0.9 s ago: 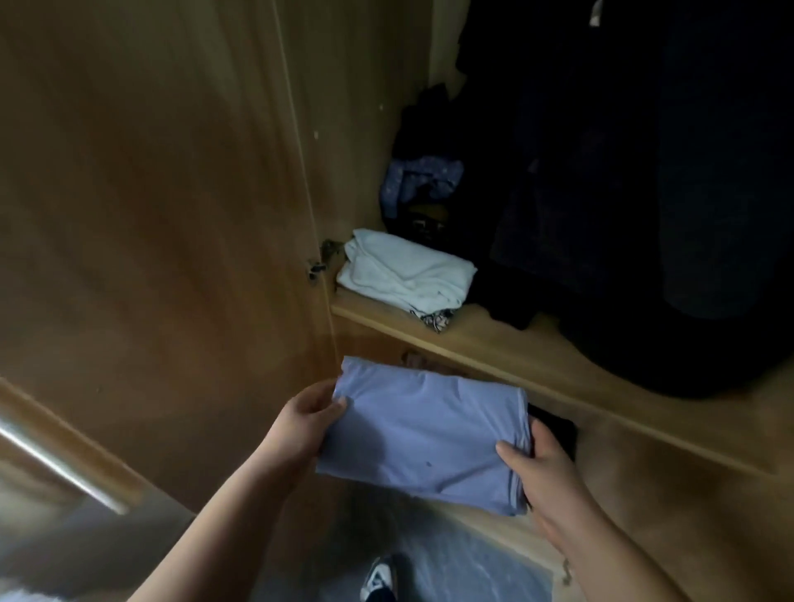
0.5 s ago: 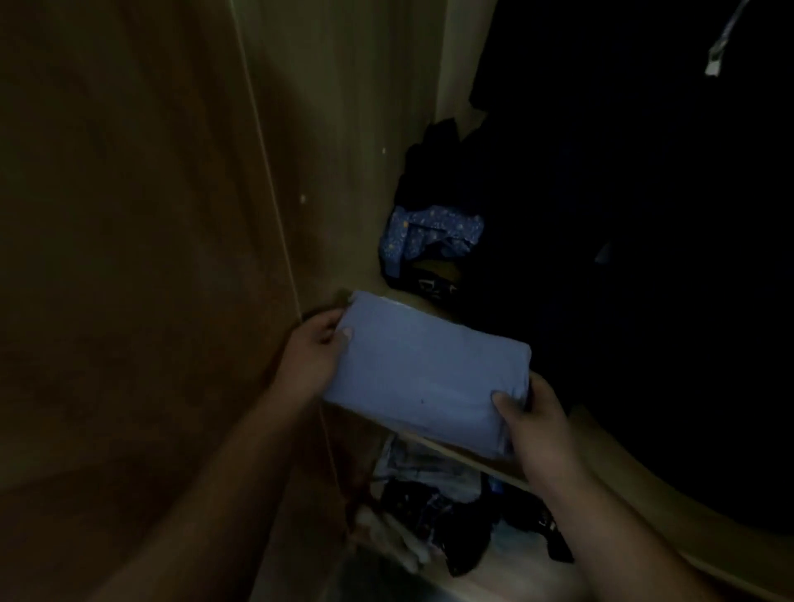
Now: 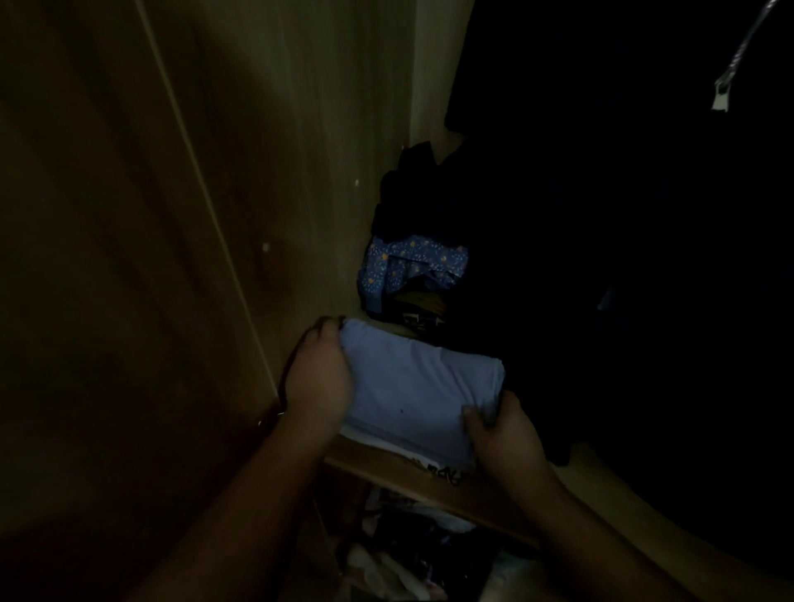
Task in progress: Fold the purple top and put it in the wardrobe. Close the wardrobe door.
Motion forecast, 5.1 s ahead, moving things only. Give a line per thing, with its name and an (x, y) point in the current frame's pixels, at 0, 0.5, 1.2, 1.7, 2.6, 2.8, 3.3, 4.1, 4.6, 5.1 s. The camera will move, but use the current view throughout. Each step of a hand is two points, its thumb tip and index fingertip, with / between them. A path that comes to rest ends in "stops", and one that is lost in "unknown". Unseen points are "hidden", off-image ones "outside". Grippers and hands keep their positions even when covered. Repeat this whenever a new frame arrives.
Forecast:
folded purple top: (416, 392) (409, 393) (402, 405) stops
left hand: (334, 348)/(336, 328) (386, 369)/(387, 339) (422, 455)/(413, 396) outside unknown
right hand: (466, 408)/(486, 393) (425, 398)/(452, 369) (486, 498)/(503, 430) unknown

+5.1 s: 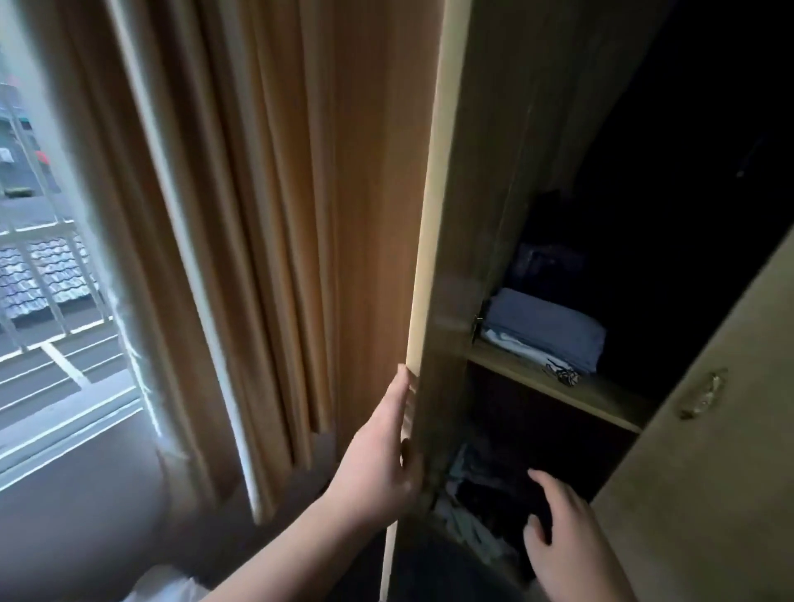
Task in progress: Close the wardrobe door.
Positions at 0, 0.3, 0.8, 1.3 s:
wooden wardrobe door: (726, 465) (726, 465) (726, 465) outside
wooden wardrobe door: (457, 261) (566, 279) (581, 266) (564, 261)
left hand: (413, 448)/(408, 362) (537, 460)/(579, 399) (673, 428)/(698, 378) (668, 399)/(695, 351)
right hand: (524, 513)/(525, 462) (591, 520)/(603, 471) (762, 496)/(772, 450) (718, 432)/(722, 384)

